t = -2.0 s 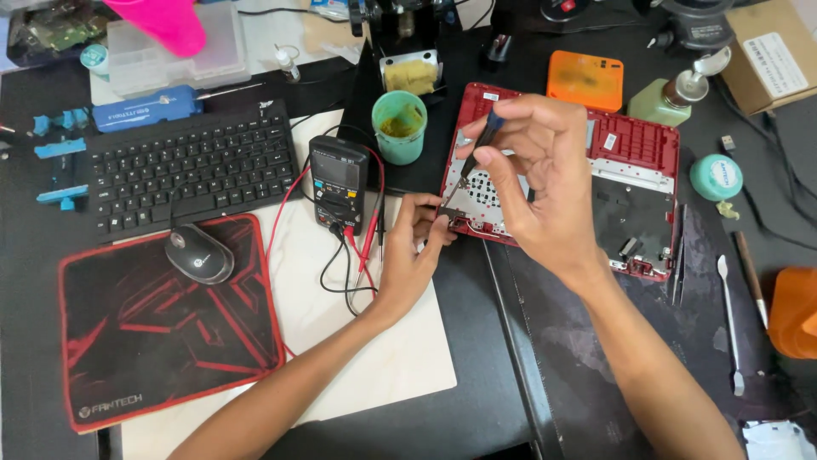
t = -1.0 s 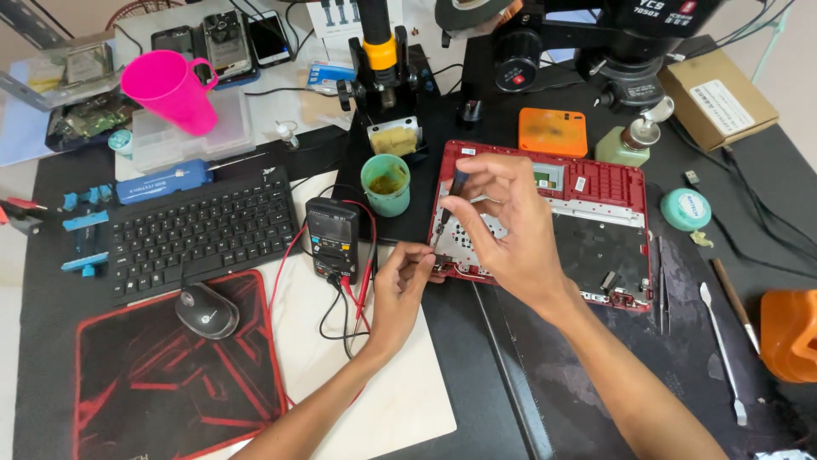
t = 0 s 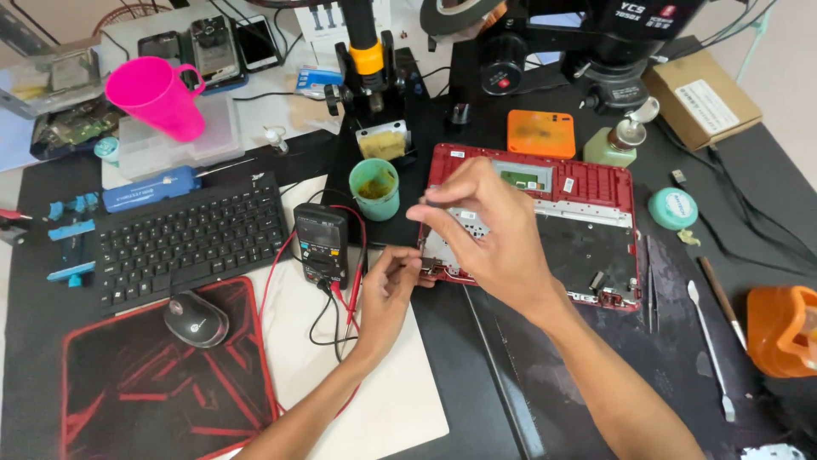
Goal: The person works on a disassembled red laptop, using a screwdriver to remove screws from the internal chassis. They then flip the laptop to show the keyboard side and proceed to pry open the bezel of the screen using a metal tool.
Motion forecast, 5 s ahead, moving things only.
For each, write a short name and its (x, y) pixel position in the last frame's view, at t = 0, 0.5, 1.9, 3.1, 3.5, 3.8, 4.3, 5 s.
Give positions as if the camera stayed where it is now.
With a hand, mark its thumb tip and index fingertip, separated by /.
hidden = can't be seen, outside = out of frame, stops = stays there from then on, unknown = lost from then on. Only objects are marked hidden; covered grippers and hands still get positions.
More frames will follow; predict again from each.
black precision screwdriver: (424, 225) (423, 225) (433, 227) (436, 230) (431, 229) (436, 221) (468, 202) (430, 222)
left hand: (417, 263)/(422, 261) (422, 267)/(422, 262) (426, 267)/(425, 263) (426, 269)/(427, 264) (426, 268)/(424, 260) (424, 268)/(421, 261) (406, 256)/(410, 248) (414, 262)/(408, 224)
right hand: (421, 216)/(442, 195) (420, 220)/(426, 198) (430, 232)/(443, 207) (432, 234)/(440, 203) (429, 230)/(441, 195) (444, 219)/(458, 183) (481, 189)/(517, 154) (446, 211)/(477, 172)

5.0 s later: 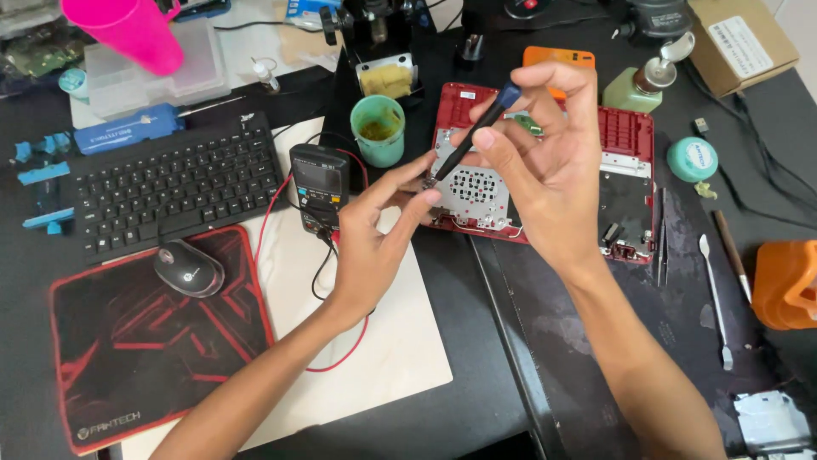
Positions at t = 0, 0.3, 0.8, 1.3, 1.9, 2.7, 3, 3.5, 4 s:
black precision screwdriver: (462, 149) (483, 186) (471, 284) (554, 285) stops
red laptop keyboard chassis: (541, 174) (541, 174) (541, 174) (541, 174) (542, 186) (549, 166) (541, 172) (545, 175) (566, 172)
left hand: (435, 198)/(432, 154) (437, 202)/(444, 176) (448, 219)/(455, 199) (446, 211)/(451, 188) (461, 176)/(463, 157) (450, 165)/(465, 159) (458, 170)/(473, 160) (466, 182)/(477, 163) (583, 273)/(598, 230)
right hand: (481, 138)/(523, 91) (504, 200)/(504, 162) (480, 319)/(491, 299) (544, 273)/(547, 251) (654, 214)/(648, 193) (666, 215)/(680, 185) (653, 216)/(662, 186) (656, 213)/(660, 186) (665, 265)/(676, 235)

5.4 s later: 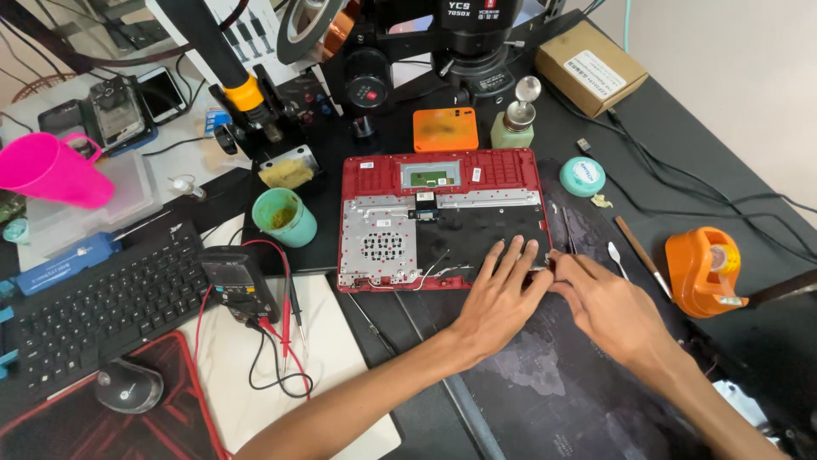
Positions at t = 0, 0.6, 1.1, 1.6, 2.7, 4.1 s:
red laptop keyboard chassis: (444, 220) (426, 230) (425, 230) (439, 229) (445, 227) (432, 208)
left hand: (531, 288)/(536, 274) (471, 324)/(478, 296) (351, 310)/(335, 282) (350, 299)/(336, 274) (333, 307)/(337, 275) (335, 238)/(320, 206)
right hand: (557, 290)/(557, 267) (517, 296)/(527, 272) (353, 297)/(350, 278) (357, 296)/(361, 285) (364, 301)/(357, 282) (548, 235)/(564, 213)

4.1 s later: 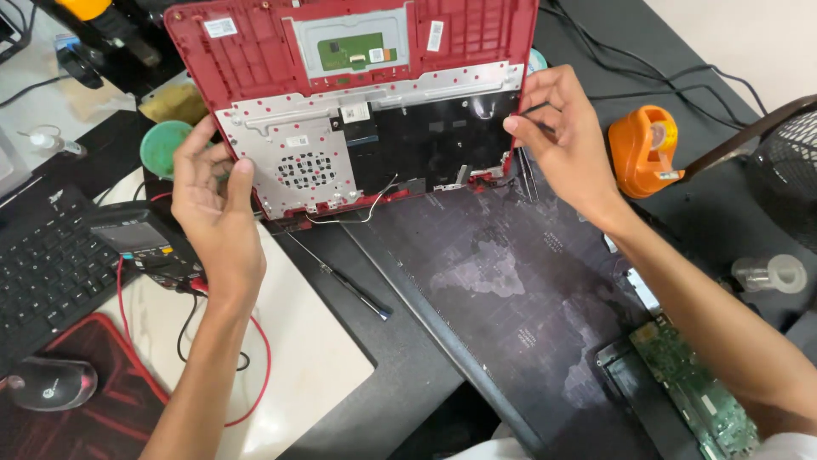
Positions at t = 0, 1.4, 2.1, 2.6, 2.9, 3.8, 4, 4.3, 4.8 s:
red laptop keyboard chassis: (368, 109) (586, 238) (798, 418) (732, 435) outside (539, 409) (557, 419) (578, 422) (593, 399)
green laptop motherboard: hidden (816, 421) hidden hidden hidden (769, 428) outside outside (816, 435)
left hand: (251, 165)/(218, 125) (471, 198)/(472, 164) (641, 283)/(635, 217) (676, 322)/(686, 281) (682, 346)/(694, 313) (511, 294)/(523, 265) (529, 300)/(541, 273) (553, 301)/(564, 276) (549, 288)/(555, 259)
right hand: (509, 124)/(525, 93) (712, 200)/(762, 154) outside outside outside outside outside outside outside

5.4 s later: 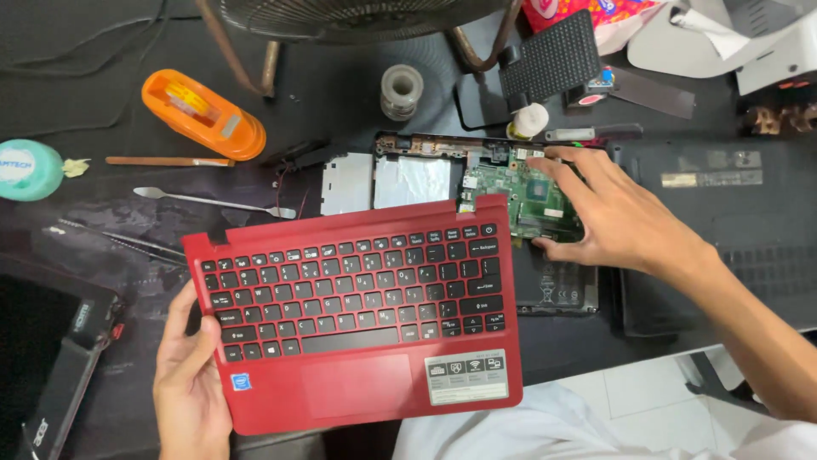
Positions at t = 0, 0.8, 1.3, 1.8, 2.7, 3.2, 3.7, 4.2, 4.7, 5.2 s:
red laptop keyboard chassis: (360, 317) (499, 235) (459, 303) (370, 370) (252, 456) outside stops
Acer laptop screen assembly: (41, 358) (41, 358) (41, 358) (41, 358) (41, 358) (41, 358) (41, 358) (23, 304) (31, 314) (50, 317)
small black wired speaker part: (296, 157) (296, 157) (296, 157) (323, 159) (409, 241) (484, 212) hidden hidden hidden hidden
left hand: (207, 321)/(200, 278) (381, 203)/(381, 169) (378, 219)/(375, 199) (337, 211)/(334, 189) (374, 235)/(376, 223) (415, 244)/(425, 234) (261, 305)/(252, 266) outside outside outside
right hand: (542, 249)/(535, 160) (631, 154)/(632, 129) (463, 189)/(452, 148) (459, 172)/(442, 158) (395, 256)/(376, 198) (513, 196)/(515, 192) (359, 161)/(331, 133) outside outside outside

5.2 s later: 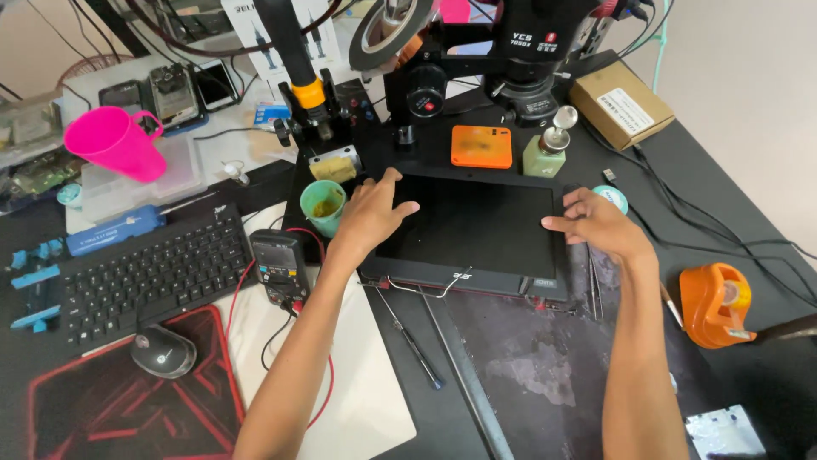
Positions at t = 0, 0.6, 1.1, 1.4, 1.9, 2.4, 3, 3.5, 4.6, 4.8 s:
Acer laptop screen assembly: (468, 233) (473, 248) (451, 256) (483, 271) (444, 277) (451, 285) (459, 285) (450, 278) stops
metal pry tool: (639, 326) (639, 326) (639, 326) (639, 326) (639, 326) (658, 327) (736, 269) (739, 263) (782, 317) (757, 308)
left hand: (414, 206)/(396, 174) (394, 209)/(380, 172) (348, 232)/(329, 209) (437, 254)/(424, 226) (527, 273)/(542, 250) (589, 295)/(572, 275) (589, 283)/(577, 272) (567, 282)/(601, 250) (587, 278)/(610, 258) (592, 277)/(612, 264)
right hand: (547, 223)/(561, 205) (571, 245)/(563, 208) (577, 246)/(585, 239) (577, 267)/(596, 251) (640, 307)/(652, 279) (654, 318)/(653, 294) (718, 263)/(700, 246) (773, 256)/(720, 270) (657, 283)/(677, 278) (652, 280)/(671, 282)

